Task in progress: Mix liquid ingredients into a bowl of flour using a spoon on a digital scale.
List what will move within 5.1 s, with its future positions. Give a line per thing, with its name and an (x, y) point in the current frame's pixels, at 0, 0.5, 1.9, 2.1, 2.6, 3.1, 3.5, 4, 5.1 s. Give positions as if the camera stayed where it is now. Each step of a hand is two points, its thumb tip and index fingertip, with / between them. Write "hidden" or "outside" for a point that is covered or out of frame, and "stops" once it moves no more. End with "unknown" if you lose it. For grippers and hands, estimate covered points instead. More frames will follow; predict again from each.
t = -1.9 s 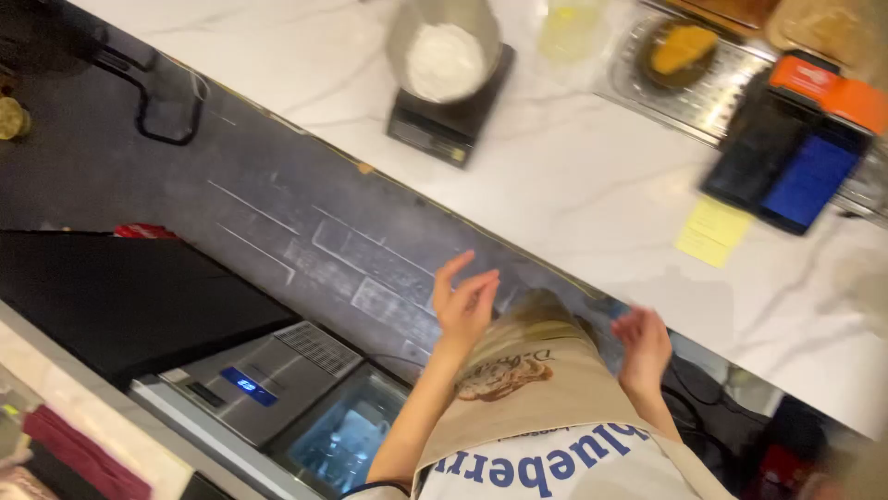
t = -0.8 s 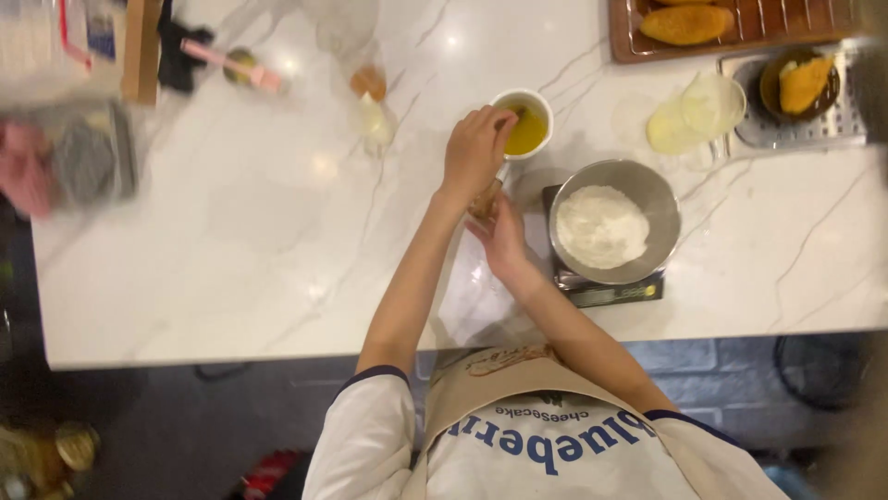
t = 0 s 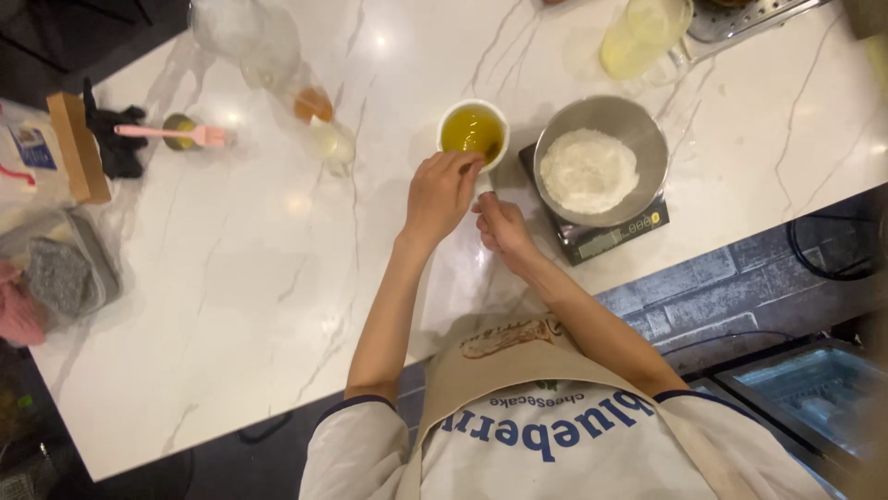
white saucepan with wooden handle: (472, 136) (478, 163) outside outside outside outside outside outside outside
long dark wooden spoon: (481, 158) (475, 194) outside outside outside outside (862, 233) (873, 250) (874, 247)
left hand: (476, 167)/(476, 162) (470, 216)/(466, 207) outside outside (858, 306)/(867, 289) (770, 291)/(784, 281) (778, 253)/(791, 240) (782, 276)/(790, 264) (793, 272)/(800, 261)
right hand: (485, 192)/(476, 211) (512, 235)/(496, 254) outside/(867, 271) outside outside outside outside outside outside

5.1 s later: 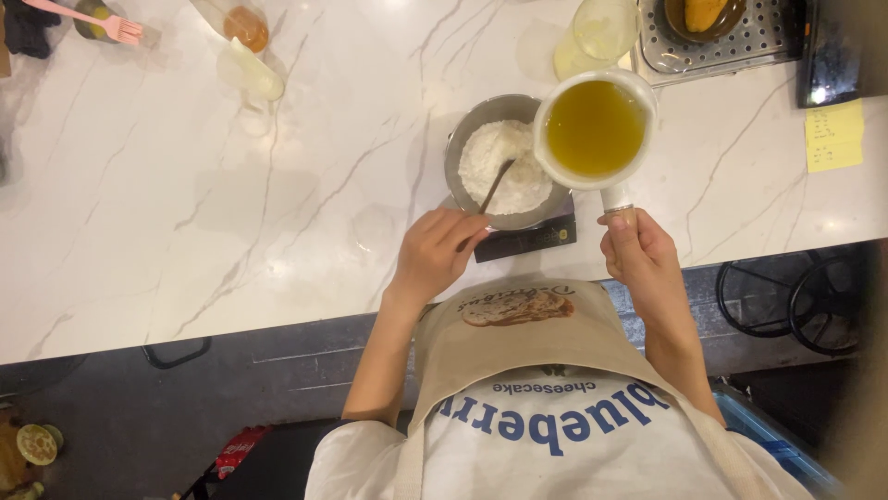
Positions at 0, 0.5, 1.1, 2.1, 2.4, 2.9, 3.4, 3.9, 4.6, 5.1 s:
white saucepan with wooden handle: (595, 129) (580, 135) (575, 133) (576, 131) (578, 129) (582, 129) stops
long dark wooden spoon: (487, 201) (499, 205) (480, 191) (474, 204) (490, 203) (495, 214) (474, 178) (496, 221) (493, 222) (478, 189)
left hand: (485, 232)/(482, 221) (496, 238)/(497, 221) (483, 225)/(481, 211) (468, 225)/(469, 220) (482, 228)/(486, 216) (492, 246)/(491, 233) (470, 207)/(470, 194) (487, 251)/(491, 237) (480, 246)/(484, 237) (477, 218)/(478, 212)
right hand: (617, 218)/(600, 224) (603, 221)/(591, 223) (598, 222)/(593, 221) (598, 220)/(597, 215) (599, 218)/(598, 214) stops

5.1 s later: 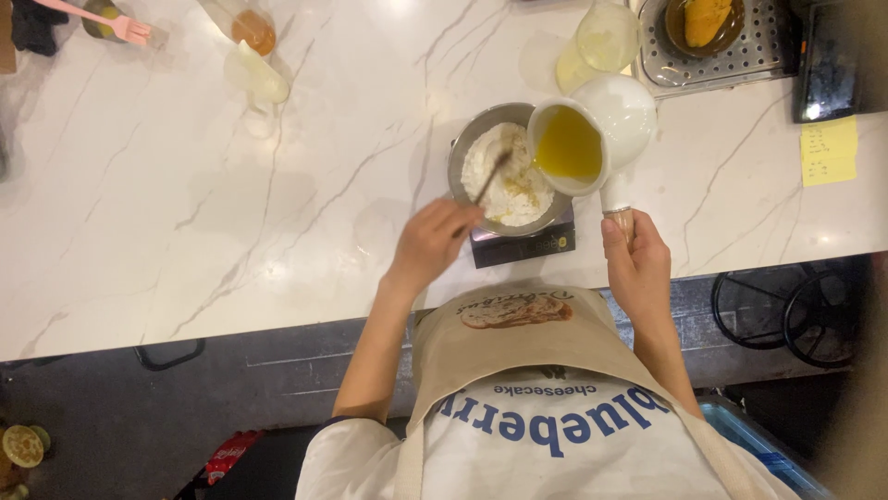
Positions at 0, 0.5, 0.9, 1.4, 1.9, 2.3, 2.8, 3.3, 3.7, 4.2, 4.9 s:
long dark wooden spoon: (481, 194) (486, 208) (497, 211) (484, 195) (502, 233) (489, 206) (481, 202) (480, 201) (479, 202) (496, 219) (502, 227)
left hand: (479, 223)/(481, 217) (478, 236)/(480, 226) (492, 241)/(492, 231) (479, 222)/(480, 213) (496, 263)/(497, 253) (483, 234)/(488, 221) (474, 229)/(475, 220) (474, 228)/(475, 219) (477, 231)/(478, 219) (490, 244)/(490, 233) (495, 250)/(497, 239)
right hand: (607, 223)/(606, 220) (608, 224)/(606, 222) (604, 226)/(606, 222) (603, 226)/(605, 222) (602, 226)/(606, 220) (610, 224)/(595, 226) (633, 220)/(603, 234) (617, 225)/(594, 233) (611, 220)/(602, 220) (602, 224)/(603, 218) (602, 223)/(609, 214)

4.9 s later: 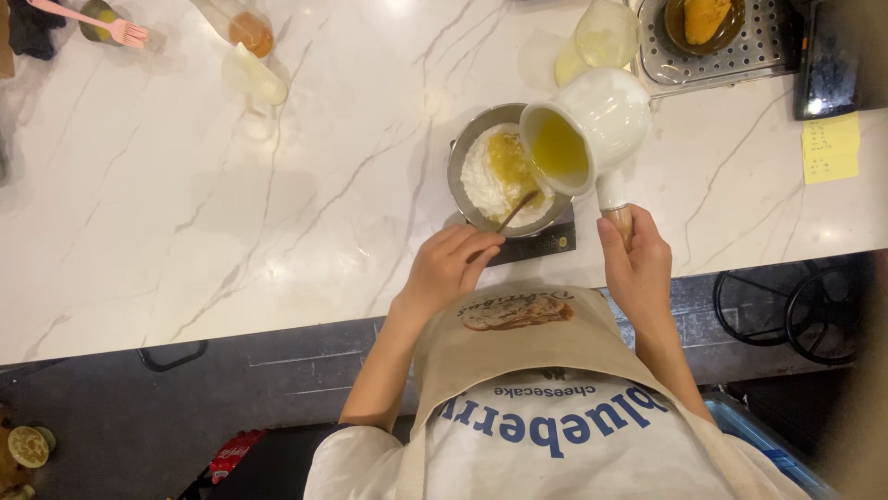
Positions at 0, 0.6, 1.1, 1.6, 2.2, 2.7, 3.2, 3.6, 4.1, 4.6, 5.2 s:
long dark wooden spoon: (502, 226) (492, 211) (484, 205) (495, 227) (479, 188) (498, 232) (482, 186) (504, 233) (481, 189) (499, 230) (480, 201)
left hand: (495, 250)/(497, 239) (490, 245)/(491, 230) (481, 237)/(483, 223) (488, 257)/(491, 243) (475, 224)/(476, 211) (488, 257)/(490, 247) (480, 223)/(485, 207) (497, 260)/(497, 249) (481, 225)/(481, 210) (488, 257)/(490, 247) (480, 234)/(481, 221)
right hand: (603, 222)/(610, 213) (602, 222)/(611, 212) (603, 223)/(612, 210) (602, 221)/(614, 207) (603, 222)/(617, 207) (602, 222)/(621, 204) (603, 223)/(622, 202) (608, 221)/(624, 202) (603, 221)/(627, 199) (604, 218)/(617, 198) (607, 221)/(606, 207)

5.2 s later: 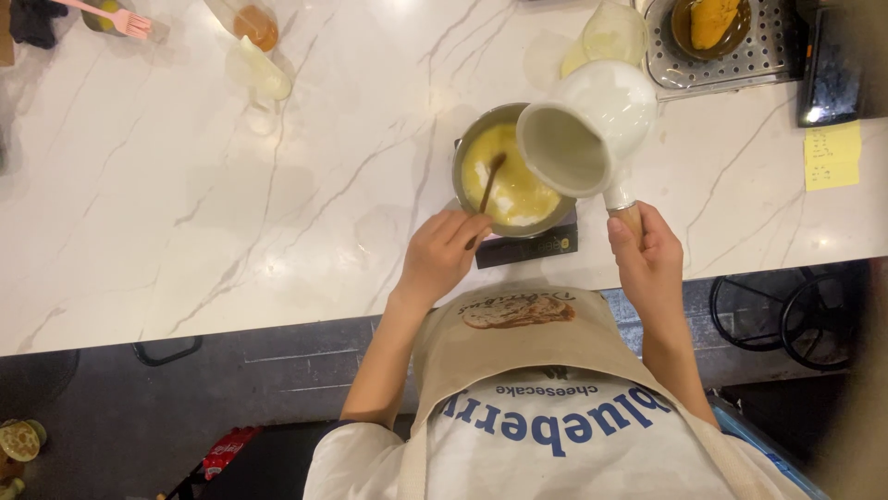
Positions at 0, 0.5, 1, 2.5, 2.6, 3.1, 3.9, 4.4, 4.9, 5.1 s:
white saucepan with wooden handle: (586, 129) (579, 128) (558, 141) (506, 22) (480, 14) (424, 29) stops
long dark wooden spoon: (486, 200) (497, 220) (487, 213) (497, 198) (508, 217) (498, 197) (493, 223) (490, 206) (500, 198) (501, 227)
left hand: (485, 232)/(487, 220) (493, 248)/(494, 237) (486, 236)/(486, 226) (492, 232)/(495, 221) (504, 246)/(505, 235) (496, 222)/(496, 214) (493, 254)/(492, 245) (490, 234)/(489, 224) (502, 230)/(500, 219) (504, 260)/(500, 248)
right hand: (612, 222)/(611, 208) (604, 221)/(628, 199) (595, 223)/(626, 197) (572, 70)/(553, 103) (548, 36)/(535, 74) (476, 41)/(481, 79) (571, 125)/(566, 105) (579, 176)/(575, 155) (578, 190)/(579, 163) (578, 189)/(578, 164)

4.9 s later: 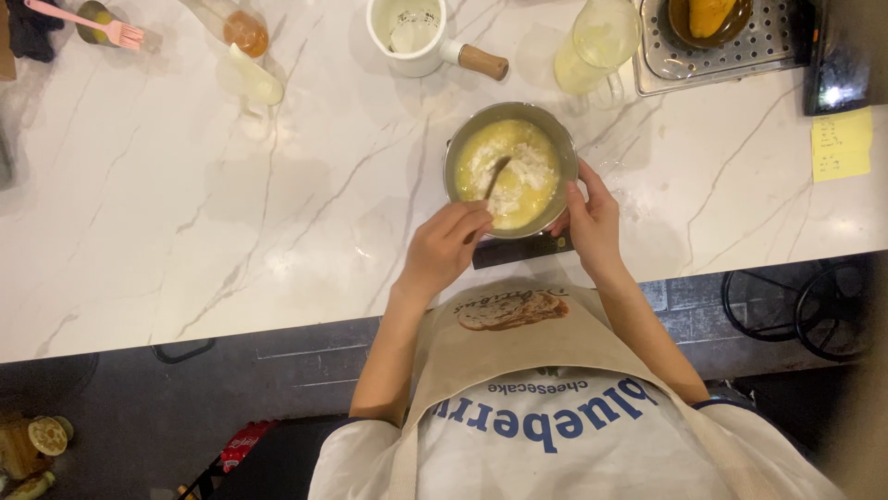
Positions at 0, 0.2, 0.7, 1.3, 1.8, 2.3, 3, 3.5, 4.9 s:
long dark wooden spoon: (487, 196) (489, 225) (496, 226) (515, 210) (512, 209) (514, 207) (485, 208) (489, 213) (513, 219)
left hand: (490, 227)/(487, 217) (493, 258)/(489, 245) (497, 256)/(496, 243) (512, 240)/(514, 231) (515, 241)/(511, 228) (508, 239)/(512, 232) (485, 231)/(494, 234) (500, 247)/(495, 242) (513, 252)/(523, 243)

